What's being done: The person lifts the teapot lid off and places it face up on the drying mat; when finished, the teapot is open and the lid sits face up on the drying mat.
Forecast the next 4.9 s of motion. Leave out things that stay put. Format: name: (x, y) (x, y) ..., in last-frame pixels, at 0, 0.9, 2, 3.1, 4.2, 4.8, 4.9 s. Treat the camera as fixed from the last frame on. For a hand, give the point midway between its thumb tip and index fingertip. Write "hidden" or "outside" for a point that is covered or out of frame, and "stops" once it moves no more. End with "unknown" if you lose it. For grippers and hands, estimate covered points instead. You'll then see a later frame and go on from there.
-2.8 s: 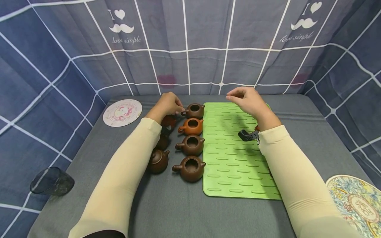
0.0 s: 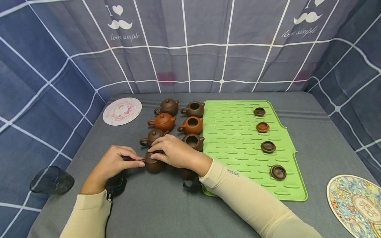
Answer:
brown clay teapot lid: (152, 157) (152, 157) (194, 138) (234, 167) stops
left hand: (140, 165) (140, 165) (140, 164) (140, 164) (140, 164) (139, 158) (138, 154)
right hand: (147, 156) (144, 156) (195, 132) (230, 172) (234, 169) (215, 148) (207, 144)

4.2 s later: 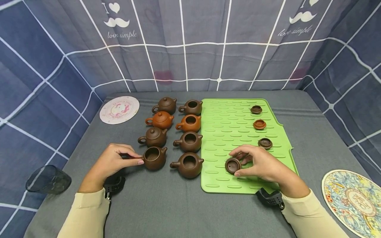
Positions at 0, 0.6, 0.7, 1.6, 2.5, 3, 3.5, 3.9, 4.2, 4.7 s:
brown clay teapot lid: (154, 133) (154, 133) (154, 133) (154, 133) (152, 134) (152, 135) (152, 134) (152, 134) (149, 132) (153, 124)
left hand: (139, 162) (137, 157) (136, 152) (140, 137) stops
right hand: (232, 166) (213, 146) (206, 142) (150, 130) (146, 131) (146, 132) (145, 131) (146, 131) (144, 131) (150, 118)

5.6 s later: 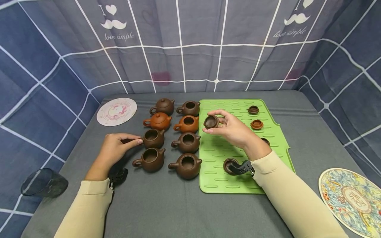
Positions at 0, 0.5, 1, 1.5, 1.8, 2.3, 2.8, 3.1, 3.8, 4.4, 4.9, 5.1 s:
brown clay teapot lid: (211, 122) (224, 136) (226, 143) stops
left hand: (138, 140) (138, 141) (138, 141) (138, 141) (138, 141) (138, 141) (138, 139) (135, 132) (144, 120) stops
right hand: (206, 122) (219, 138) (222, 146) (223, 145) (223, 143) (223, 141) (223, 134) (218, 125) (178, 112) (156, 112) (152, 115) (153, 115)

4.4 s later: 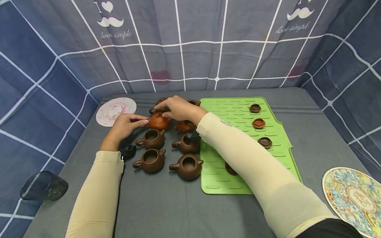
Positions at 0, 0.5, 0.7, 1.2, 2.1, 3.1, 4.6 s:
orange clay teapot lid: (158, 118) (157, 118) (157, 118) (157, 115) (155, 114) (199, 109) (225, 123)
right hand: (155, 112) (152, 115) (152, 115) (152, 112) (151, 108) (194, 110) (222, 124)

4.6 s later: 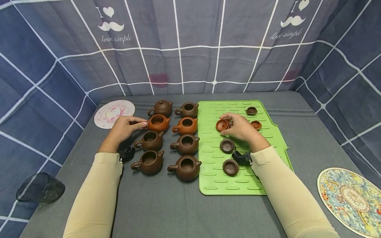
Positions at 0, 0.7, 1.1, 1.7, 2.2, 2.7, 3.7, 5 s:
brown clay teapot lid: (162, 104) (162, 104) (162, 104) (162, 104) (162, 104) (160, 104) (158, 102) (195, 92)
left hand: (144, 123) (144, 123) (144, 123) (144, 113) (148, 112) stops
right hand: (220, 126) (222, 124) (221, 119) (187, 103) (158, 101) (157, 101) (155, 99) (194, 89)

